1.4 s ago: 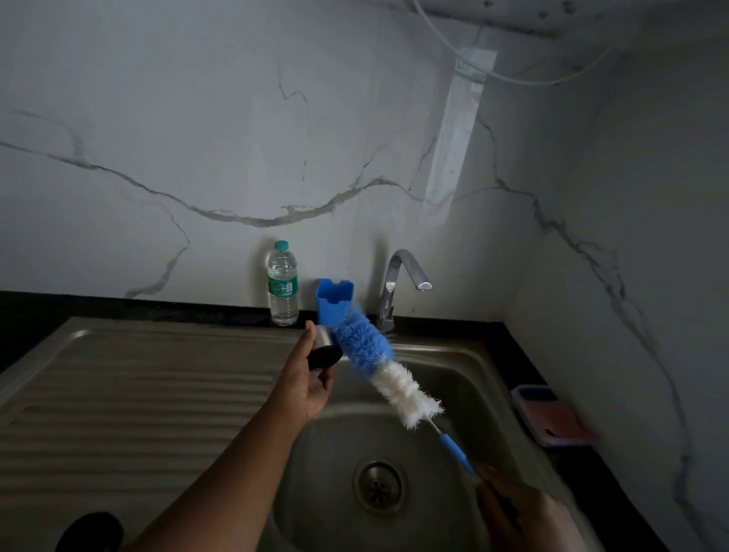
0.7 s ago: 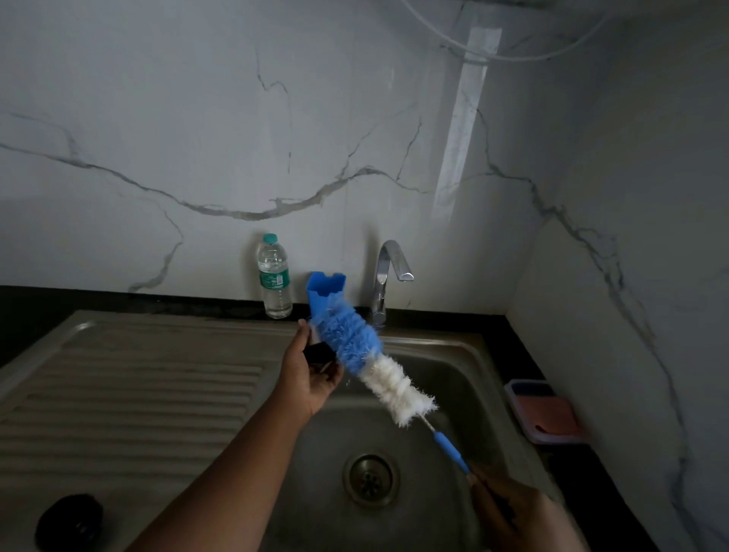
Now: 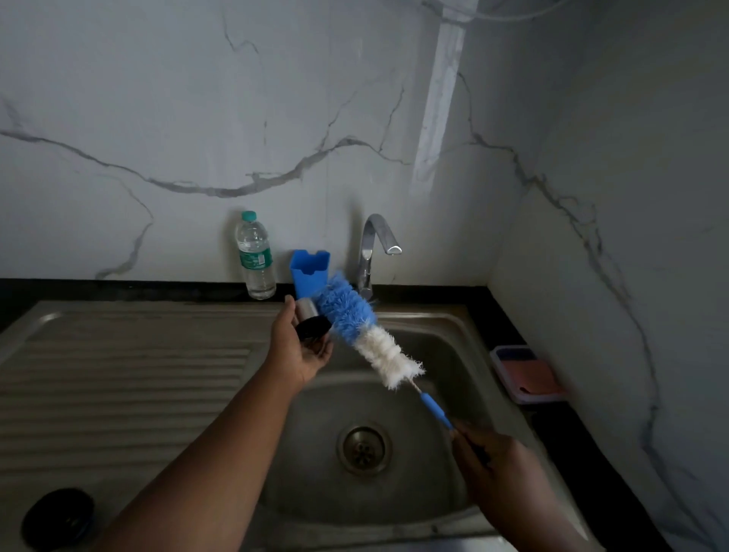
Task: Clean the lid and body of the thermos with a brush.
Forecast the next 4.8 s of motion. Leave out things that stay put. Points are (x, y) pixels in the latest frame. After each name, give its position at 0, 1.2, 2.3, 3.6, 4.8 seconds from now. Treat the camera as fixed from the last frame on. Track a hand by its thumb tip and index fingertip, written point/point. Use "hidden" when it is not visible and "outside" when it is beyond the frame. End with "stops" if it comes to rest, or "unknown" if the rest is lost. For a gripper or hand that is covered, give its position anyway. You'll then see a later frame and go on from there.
blue and white bottle brush: (386, 355) (385, 366) (383, 397) (397, 385) (375, 404)
steel thermos cup lid: (310, 319) (309, 328) (305, 344) (314, 355) (296, 358)
left hand: (297, 297)/(318, 310) (308, 303)/(319, 315) (306, 322)/(311, 334) (337, 371)/(322, 336) (305, 336)/(311, 347)
right hand: (446, 441)/(433, 433) (449, 447)/(435, 438) (448, 474)/(449, 503) (475, 450)/(470, 468) (449, 457)/(433, 447)

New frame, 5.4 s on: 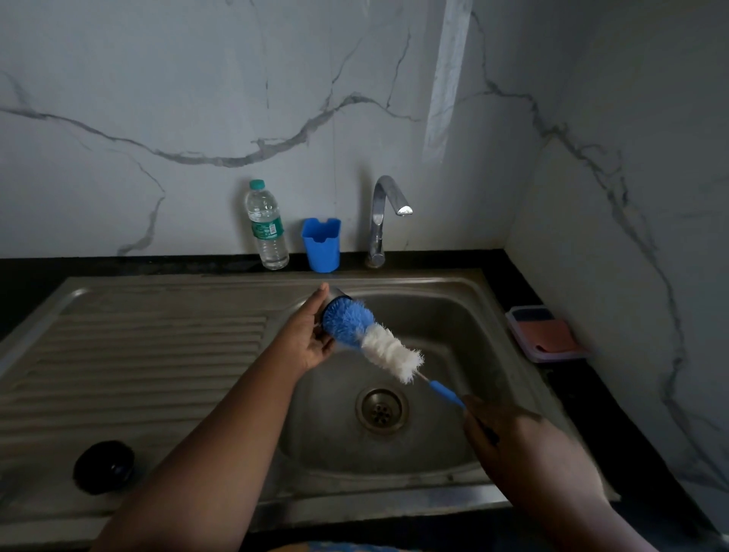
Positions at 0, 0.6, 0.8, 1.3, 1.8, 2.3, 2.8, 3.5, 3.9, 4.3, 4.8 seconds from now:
blue and white bottle brush: (392, 353) (399, 347) (406, 356) (387, 359) (389, 359) (389, 366) (389, 364) (381, 354) (381, 349) (319, 368) (269, 397)
steel thermos cup lid: (334, 304) (343, 287) (353, 311) (324, 308) (326, 306) (326, 325) (324, 325) (315, 301) (267, 312) (212, 382) (188, 459)
left hand: (333, 289)/(337, 310) (330, 296)/(332, 303) (324, 272)/(333, 302) (337, 287)/(342, 303) (329, 280)/(329, 305) (336, 285)/(331, 318) (333, 286)/(333, 316) (314, 288)/(318, 298) (265, 295)/(260, 303) (239, 393)/(206, 364) (216, 472)/(172, 416)
right hand: (462, 407)/(452, 385) (467, 412)/(453, 405) (469, 407)/(458, 402) (464, 430)/(461, 455) (463, 416)/(448, 404) (467, 417)/(452, 396) (464, 416)/(450, 402) (461, 420)/(448, 432) (461, 410)/(452, 427) (404, 406)/(417, 442) (362, 410)/(357, 435)

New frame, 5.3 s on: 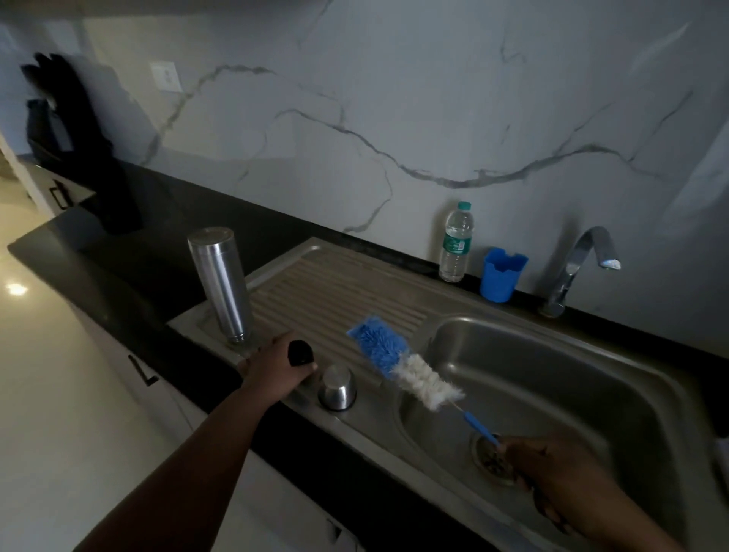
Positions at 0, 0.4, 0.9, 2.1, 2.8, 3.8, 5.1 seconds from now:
blue and white bottle brush: (427, 382) (447, 334) (525, 359) (543, 363) (537, 361) (515, 356) (518, 367)
black thermos stopper: (300, 353) (349, 291) (458, 301) (473, 312) (463, 310) (453, 306) (454, 314)
left hand: (317, 366)/(295, 338) (361, 293)/(353, 290) (463, 289)/(470, 298) (481, 296)/(488, 305) (474, 302)/(475, 309) (453, 284)/(476, 297) (453, 292)/(483, 303)
right hand: (501, 444)/(486, 450) (512, 422)/(494, 432) (576, 476)/(566, 459) (595, 467)/(586, 450) (600, 467)/(589, 449) (570, 457)/(577, 454) (564, 471)/(571, 462)

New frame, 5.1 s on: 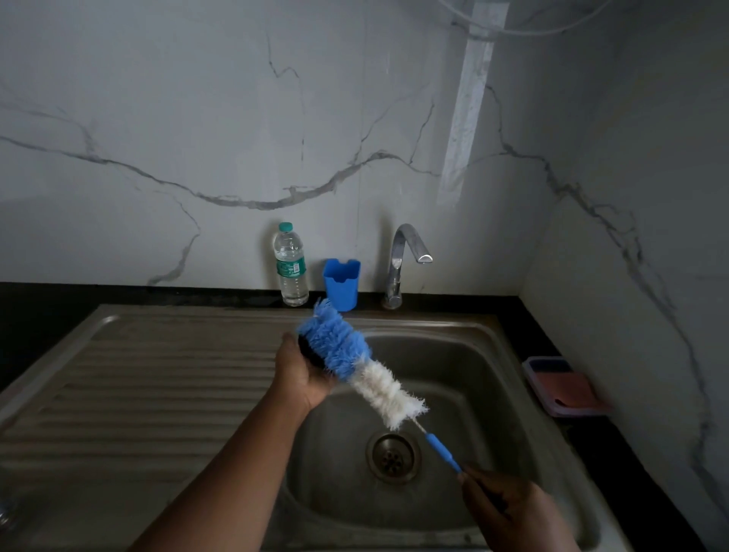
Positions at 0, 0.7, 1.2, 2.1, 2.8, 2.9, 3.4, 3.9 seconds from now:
blue and white bottle brush: (387, 395) (398, 390) (409, 394) (411, 388) (410, 394) (395, 391) (271, 383) (178, 450)
black thermos stopper: (311, 349) (314, 341) (316, 354) (326, 352) (318, 354) (310, 355) (174, 387) (72, 508)
left hand: (303, 326)/(336, 326) (294, 328)/(327, 331) (347, 371)/(321, 349) (357, 370)/(331, 347) (347, 372)/(320, 348) (345, 371)/(316, 346) (215, 387)/(177, 377) (119, 506)/(56, 501)
right hand: (453, 476)/(459, 479) (461, 476)/(464, 480) (495, 458)/(510, 470) (485, 469)/(472, 454) (477, 467)/(466, 450) (466, 465)/(456, 452) (350, 436)/(342, 456) (279, 479)/(266, 495)

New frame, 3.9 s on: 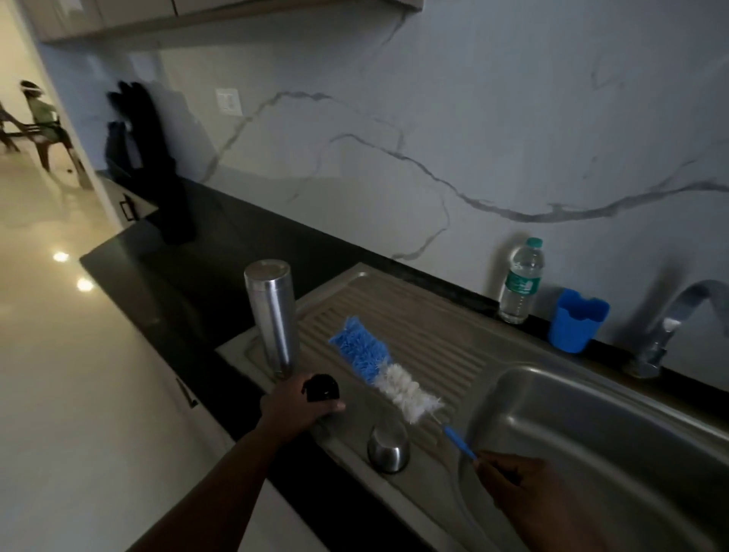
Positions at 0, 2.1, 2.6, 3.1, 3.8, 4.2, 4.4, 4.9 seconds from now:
blue and white bottle brush: (407, 393) hidden hidden hidden (590, 393) (597, 380) (613, 374) (612, 388)
steel thermos body: (273, 316) hidden hidden hidden (515, 303) (520, 291) (526, 296) (539, 296)

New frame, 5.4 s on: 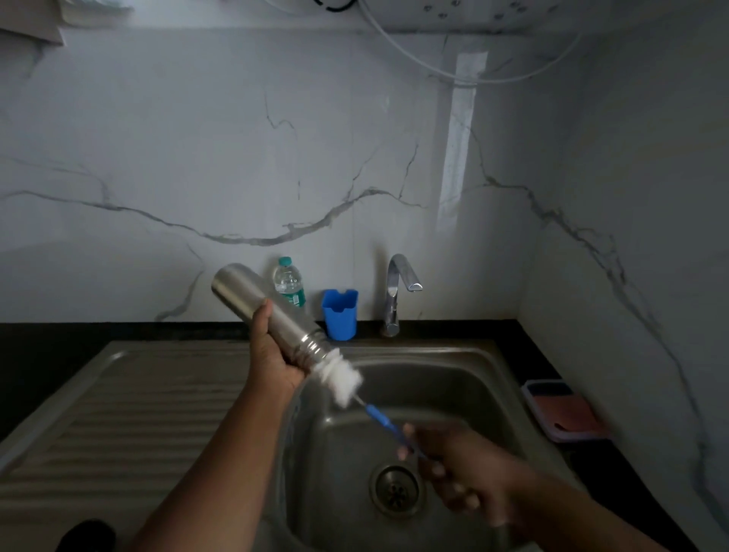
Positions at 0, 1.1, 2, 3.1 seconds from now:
blue and white bottle brush: (341, 379) (346, 367) (360, 377) hidden
steel thermos body: (269, 315) (273, 312) (231, 337) (228, 340)
left hand: (274, 299)/(294, 310) (281, 296)/(301, 308) (259, 310)/(257, 334) (244, 324)/(265, 327)
right hand: (405, 420)/(399, 448) (420, 411)/(412, 431) (452, 411)/(444, 434) unknown

